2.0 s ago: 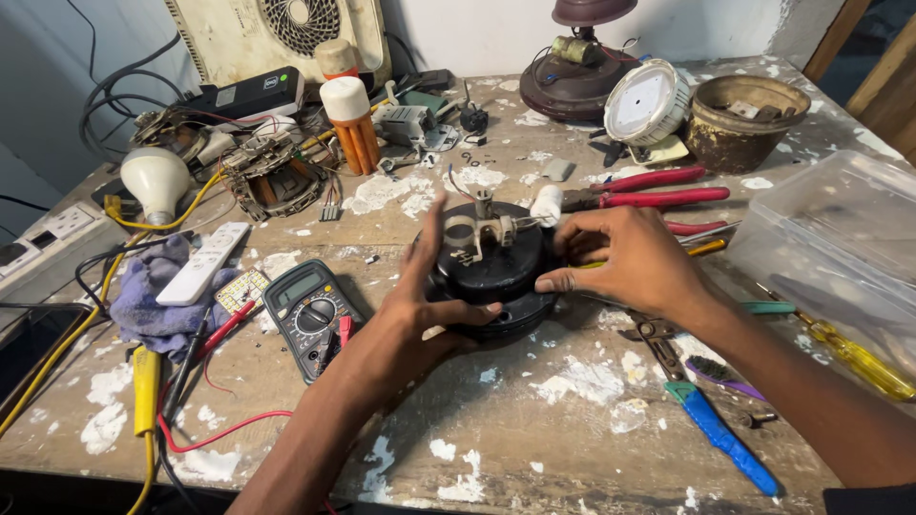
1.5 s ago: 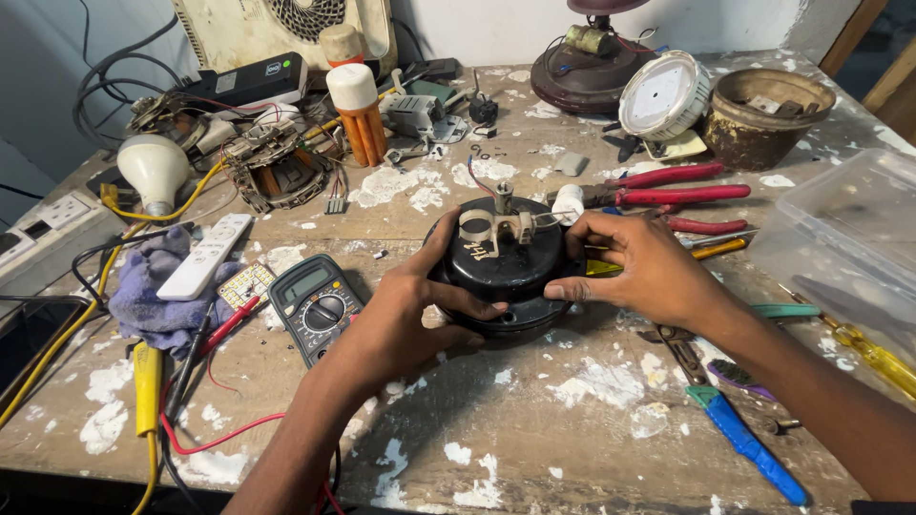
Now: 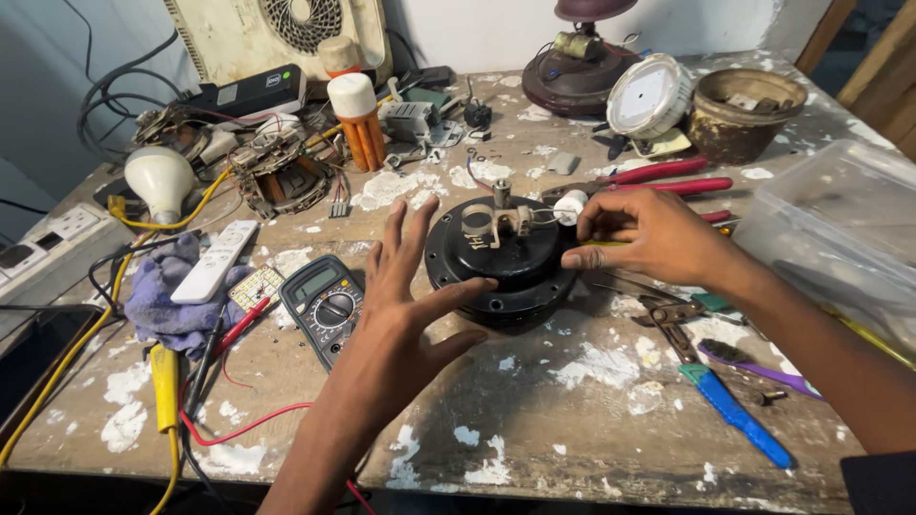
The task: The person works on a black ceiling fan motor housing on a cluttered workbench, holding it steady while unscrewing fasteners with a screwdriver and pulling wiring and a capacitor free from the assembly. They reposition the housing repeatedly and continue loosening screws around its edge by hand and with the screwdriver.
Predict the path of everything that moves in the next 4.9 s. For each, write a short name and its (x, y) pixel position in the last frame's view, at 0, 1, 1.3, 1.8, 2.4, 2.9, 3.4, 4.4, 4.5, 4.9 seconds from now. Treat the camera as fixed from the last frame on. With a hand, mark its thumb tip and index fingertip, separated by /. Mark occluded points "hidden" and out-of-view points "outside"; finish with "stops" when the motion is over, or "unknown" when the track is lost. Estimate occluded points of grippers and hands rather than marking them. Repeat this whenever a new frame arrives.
left hand: (471, 346)/(483, 294) (490, 346)/(506, 301) (481, 339)/(489, 300) (460, 326)/(472, 294) (468, 322)/(472, 293) (447, 320)/(457, 290) (453, 329)/(461, 300) (480, 344)/(463, 306) (492, 348)/(470, 309) (669, 406)/(667, 358)
right hand: (569, 265)/(579, 245) (579, 272)/(574, 240) (575, 275)/(574, 244) (571, 277)/(574, 249) (577, 263)/(571, 243) (567, 271)/(571, 246) (569, 263)/(565, 240) (584, 258)/(577, 233) (611, 266)/(604, 239) (782, 372)/(765, 343)

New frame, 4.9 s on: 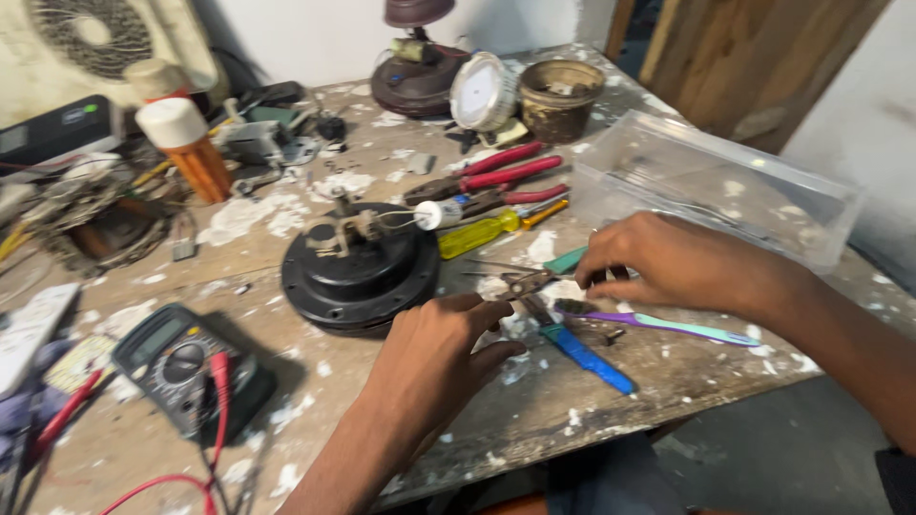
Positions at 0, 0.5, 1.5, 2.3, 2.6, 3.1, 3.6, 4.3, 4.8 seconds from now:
black ceiling fan motor housing: (359, 267) (359, 267) (336, 279) (337, 269) (332, 265) (325, 259) stops
small metal screw: (614, 336) hidden hidden hidden (415, 272) (346, 291) (341, 306) (343, 310) hidden
left hand: (514, 355)/(507, 314) (544, 344)/(533, 317) (261, 328)/(270, 295) (289, 320)/(266, 297) (280, 322)/(257, 304) (273, 316)/(246, 309) (273, 319)/(243, 320) (272, 317)/(233, 322) (275, 317)/(233, 323)
right hand: (599, 303)/(586, 282) (617, 356)/(596, 333) (442, 308)/(405, 298) (441, 291)/(423, 281) (428, 274)/(401, 262) (353, 292)/(335, 279) (351, 302)/(325, 295) (374, 305)/(324, 301) (378, 306)/(326, 301)

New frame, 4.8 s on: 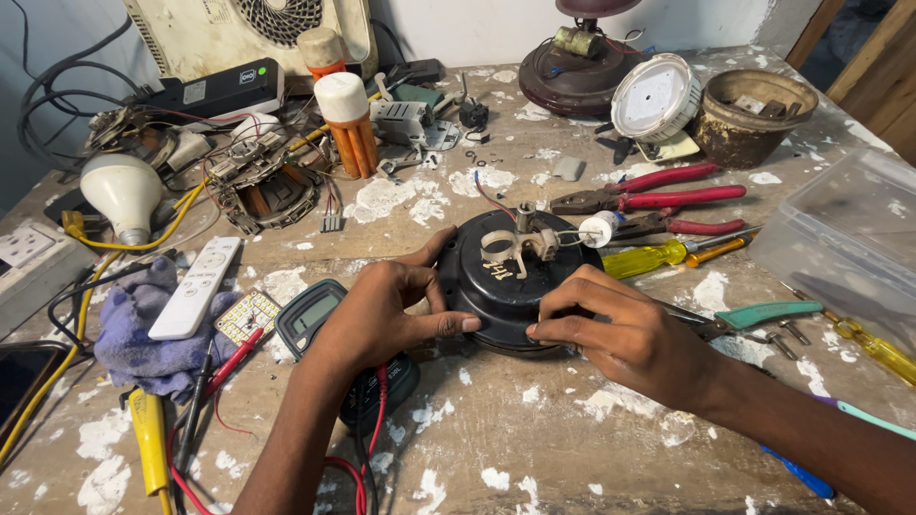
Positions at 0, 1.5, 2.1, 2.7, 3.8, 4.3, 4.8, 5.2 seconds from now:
black ceiling fan motor housing: (520, 279) (523, 277) (533, 287) (531, 290) (552, 299) (552, 297) (549, 299) (546, 304)
left hand: (469, 330)/(424, 325) (506, 353)/(465, 337) (514, 362)/(463, 346) (515, 366)/(460, 352) (527, 362)/(470, 362) (524, 363)/(465, 365) stops
right hand: (580, 344)/(536, 333) (553, 356)/(555, 335) (592, 366)/(566, 349) (579, 363)/(563, 350) (707, 256)/(686, 221) (778, 234)/(752, 202) (905, 322)/(909, 323) outside

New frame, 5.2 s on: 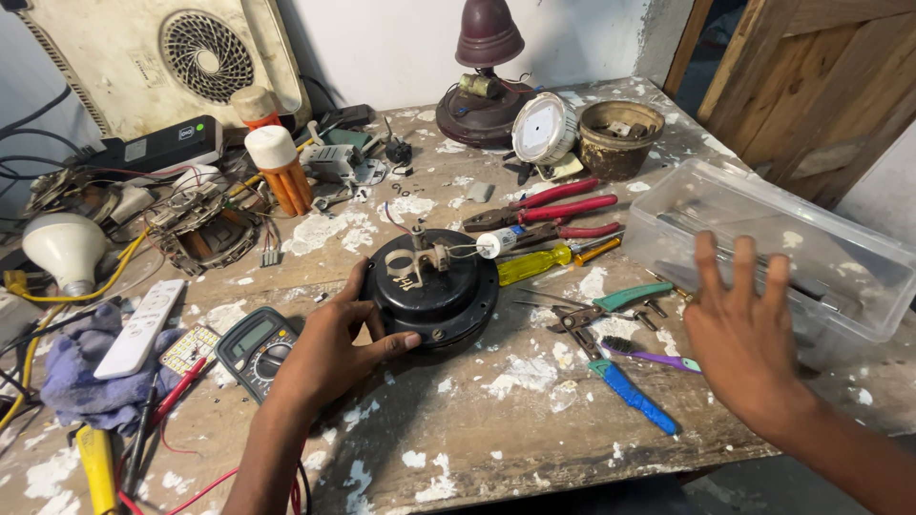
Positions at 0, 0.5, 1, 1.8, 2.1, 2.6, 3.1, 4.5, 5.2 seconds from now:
black ceiling fan motor housing: (431, 290) (425, 293) (428, 291) (422, 278) stops
yellow translucent tester screwdriver: (716, 310) (718, 313) (623, 245) (485, 255) (489, 255) (478, 261) (453, 267) (464, 274) (451, 275)
left hand: (411, 342)/(368, 350) (407, 347)/(369, 351) (411, 343)/(372, 340) (407, 335)/(394, 211) (405, 336)/(398, 216) stops
right hand: (710, 311)/(723, 310) (739, 347)/(767, 330) (609, 268)/(590, 231) (454, 271)/(454, 241) (450, 265)/(459, 233) (433, 272)/(442, 238) (419, 297)/(405, 236) (438, 296)/(434, 252) (417, 294)/(412, 254)

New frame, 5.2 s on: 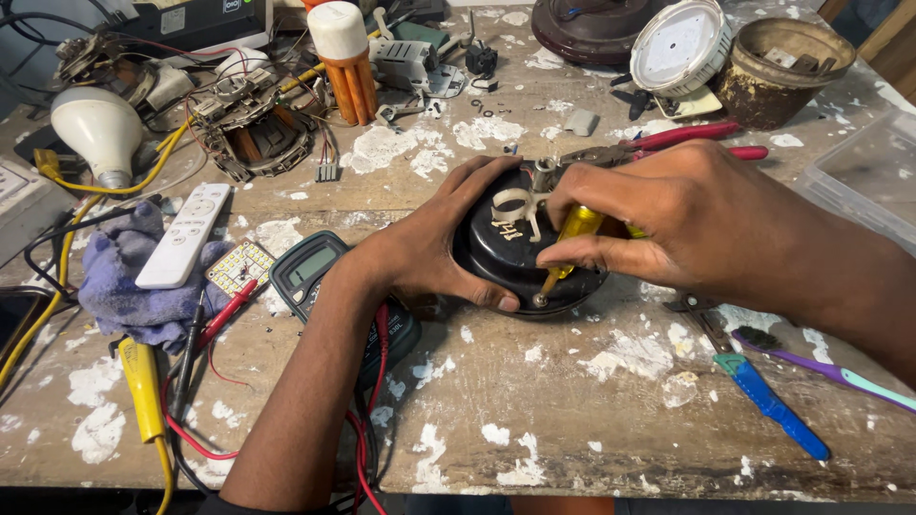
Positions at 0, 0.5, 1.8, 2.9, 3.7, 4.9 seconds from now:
yellow translucent tester screwdriver: (571, 240) (555, 250) (558, 272) (557, 282) (565, 292) (552, 310)
right hand: (562, 274)/(560, 215) (557, 287)/(509, 219) (561, 317)/(533, 237) (611, 280)/(568, 250) (586, 313)/(578, 267) (592, 284)/(561, 266)

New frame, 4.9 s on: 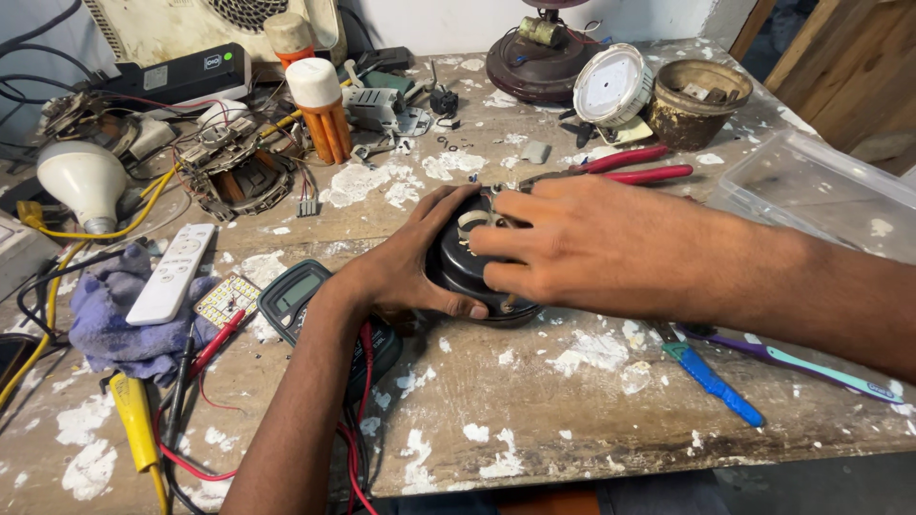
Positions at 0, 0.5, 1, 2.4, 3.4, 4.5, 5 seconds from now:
right hand: (542, 274)/(515, 261) (569, 285)/(542, 263) (556, 277)/(558, 266) (550, 282)/(536, 268) (560, 264)/(549, 252) (550, 283)/(551, 269) (541, 281)/(532, 263)

